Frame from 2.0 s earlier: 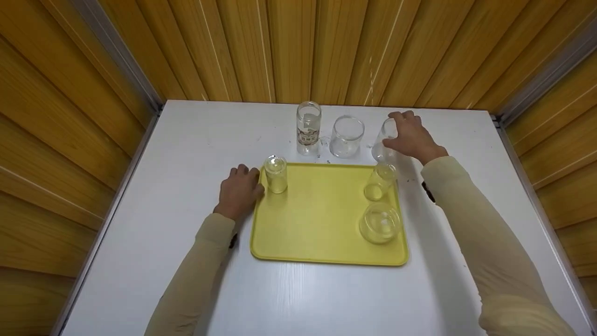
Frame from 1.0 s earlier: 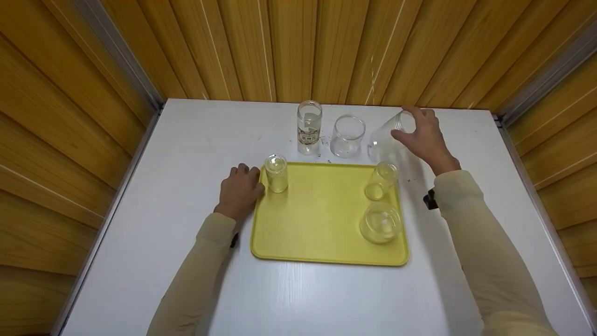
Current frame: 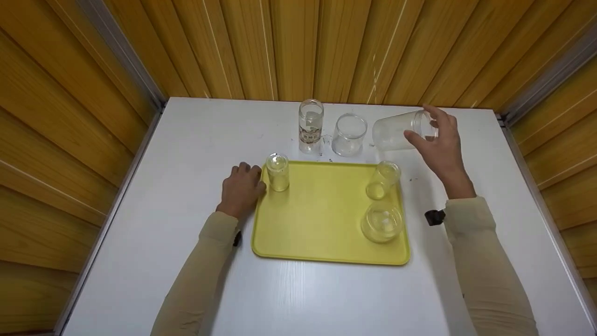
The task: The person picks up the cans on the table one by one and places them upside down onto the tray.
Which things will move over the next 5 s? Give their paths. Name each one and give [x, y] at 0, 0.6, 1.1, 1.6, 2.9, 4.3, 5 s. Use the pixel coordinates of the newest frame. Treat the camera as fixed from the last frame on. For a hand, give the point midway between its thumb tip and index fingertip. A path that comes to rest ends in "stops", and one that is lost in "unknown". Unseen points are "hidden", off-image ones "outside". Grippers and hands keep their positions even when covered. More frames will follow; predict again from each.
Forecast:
tall plain clear jar: [403, 131] [400, 132] [395, 135] [393, 139] [377, 152] [372, 160] [369, 161]
left hand: [265, 180] [265, 180] [265, 180] [265, 180] [265, 179] [257, 147] [292, 138]
right hand: [419, 120] [421, 122] [422, 127] [420, 131] [405, 145] [403, 152] [400, 153]

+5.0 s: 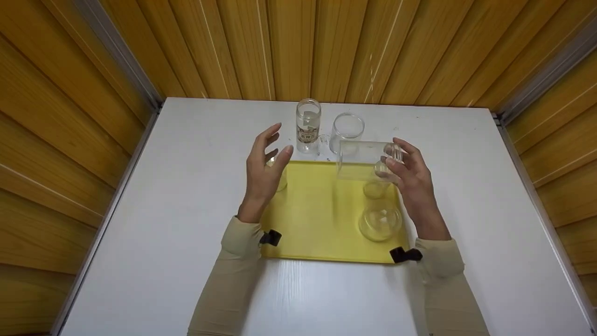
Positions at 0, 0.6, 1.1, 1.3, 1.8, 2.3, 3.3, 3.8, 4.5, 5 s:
tall plain clear jar: [367, 161] [365, 161] [361, 162] [361, 163] [360, 164] [360, 164] [355, 164] [344, 165] [329, 169] [324, 172]
left hand: [289, 138] [325, 148] [342, 155] [344, 156] [343, 155] [342, 157] [336, 156] [328, 157] [320, 160] [317, 161]
right hand: [397, 152] [395, 153] [391, 153] [391, 153] [390, 154] [390, 155] [399, 152] [414, 147] [416, 160] [410, 172]

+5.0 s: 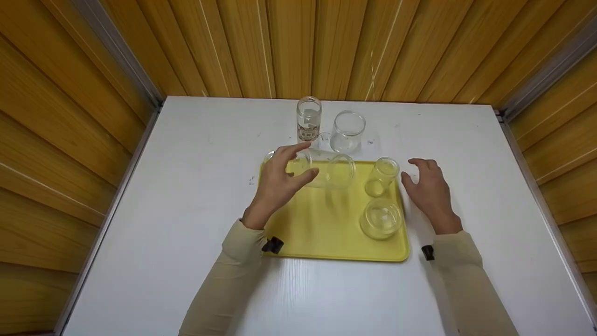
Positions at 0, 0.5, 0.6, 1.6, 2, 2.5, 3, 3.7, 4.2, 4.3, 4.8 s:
tall plain clear jar: [325, 170] [319, 172] [318, 172] [305, 183] [297, 188] [288, 194] [280, 197] [275, 200] stops
left hand: [318, 160] [317, 161] [316, 162] [308, 171] [304, 178] [300, 187] [296, 192] [292, 198] stops
right hand: [412, 170] [406, 183] [405, 184] stops

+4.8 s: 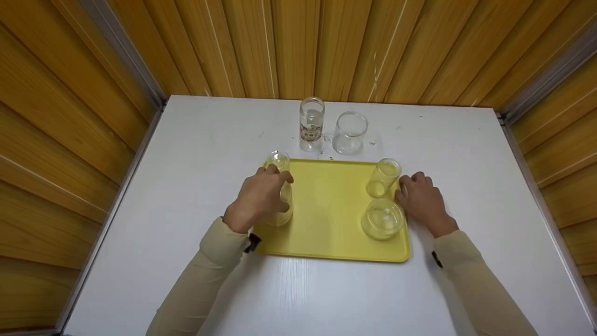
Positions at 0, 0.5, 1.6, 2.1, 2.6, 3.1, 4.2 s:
left hand: [293, 197] [294, 197] [310, 164] [316, 136] [318, 121] [320, 109] [324, 107]

